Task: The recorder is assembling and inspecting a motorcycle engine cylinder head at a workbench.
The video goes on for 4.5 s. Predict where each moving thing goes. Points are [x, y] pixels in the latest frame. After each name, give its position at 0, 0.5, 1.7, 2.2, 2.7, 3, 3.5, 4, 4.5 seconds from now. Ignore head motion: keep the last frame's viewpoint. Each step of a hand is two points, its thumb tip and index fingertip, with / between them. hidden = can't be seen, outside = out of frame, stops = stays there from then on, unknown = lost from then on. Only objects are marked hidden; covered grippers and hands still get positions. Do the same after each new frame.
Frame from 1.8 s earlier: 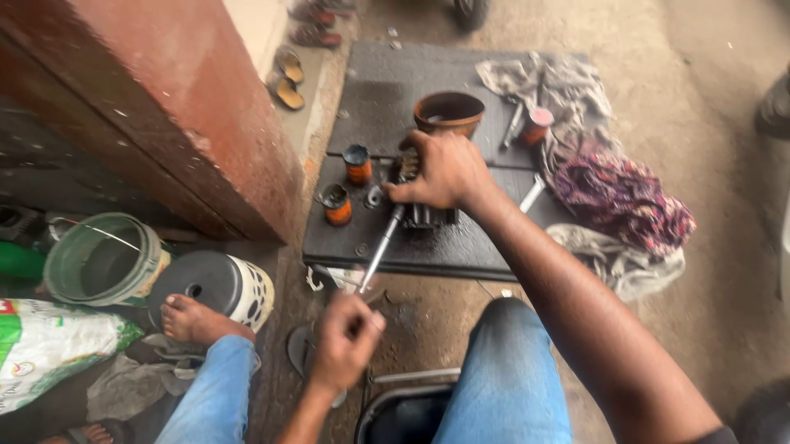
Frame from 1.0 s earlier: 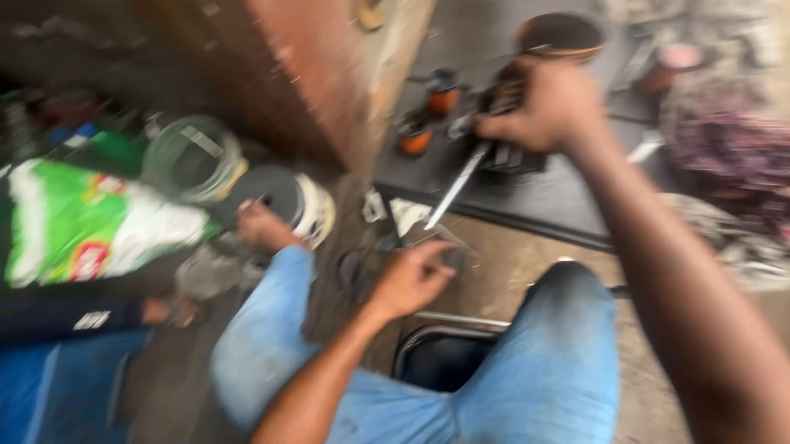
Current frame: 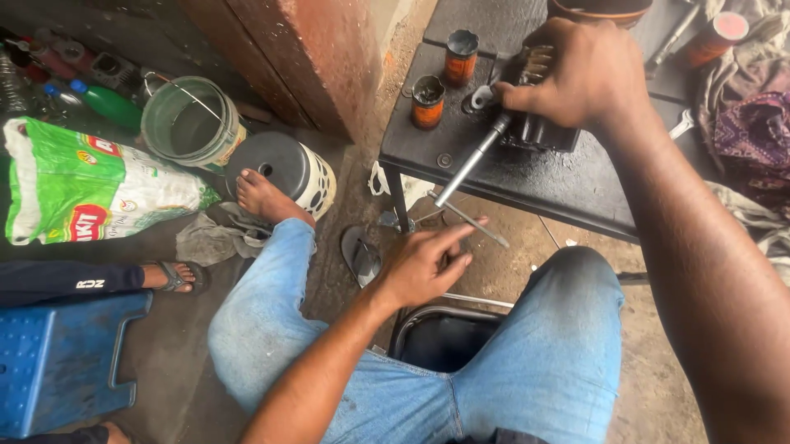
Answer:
T-handle socket wrench: [470, 164] [469, 161] [462, 156] [464, 172] [464, 168] [463, 172] [450, 190] stops
left hand: [456, 241]/[457, 213] [440, 216]/[439, 190] [434, 235]/[436, 185] [450, 220]/[431, 202] [458, 196]/[444, 190] [442, 196]/[450, 204] [438, 211]/[444, 224] [432, 257]/[431, 255] [431, 262]/[440, 227]
right hand: [502, 91]/[538, 41] [496, 92]/[536, 44] [516, 74]/[526, 83] [490, 117]/[515, 61] unknown

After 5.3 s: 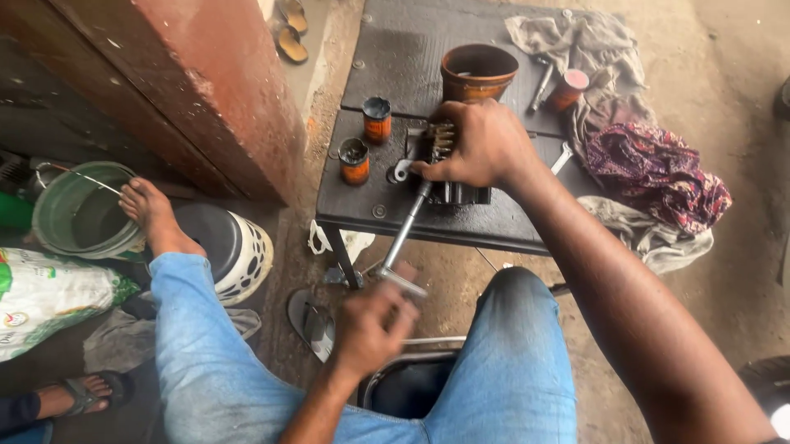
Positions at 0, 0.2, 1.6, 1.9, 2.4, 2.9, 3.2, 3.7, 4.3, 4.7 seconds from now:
left hand: [408, 307]/[401, 264] [406, 304]/[399, 289] [411, 305]/[412, 304] [414, 306]/[406, 294] [393, 287]/[368, 244] [411, 303]/[400, 264] [411, 305]/[395, 284] [421, 314]/[411, 295] [416, 308]/[405, 305] [411, 305]/[402, 288]
right hand: [420, 170]/[441, 120] [417, 168]/[446, 121] [429, 172]/[454, 123] stops

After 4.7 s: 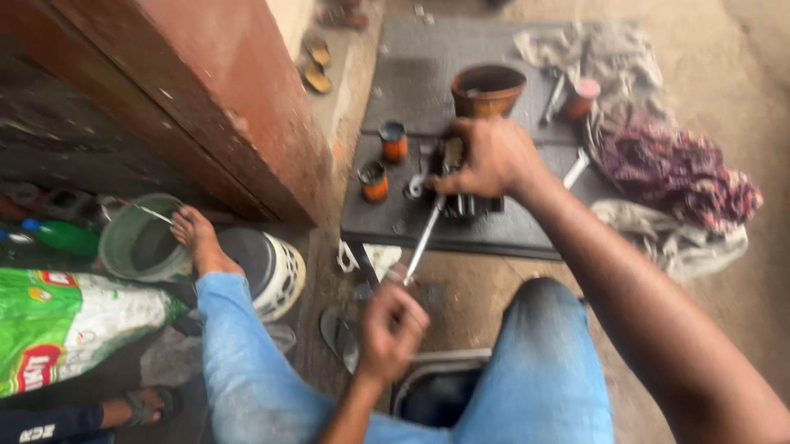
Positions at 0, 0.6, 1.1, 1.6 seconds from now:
left hand: [420, 313]/[411, 296] [428, 308]/[420, 269] [426, 304]/[422, 289] [404, 289]/[394, 277]

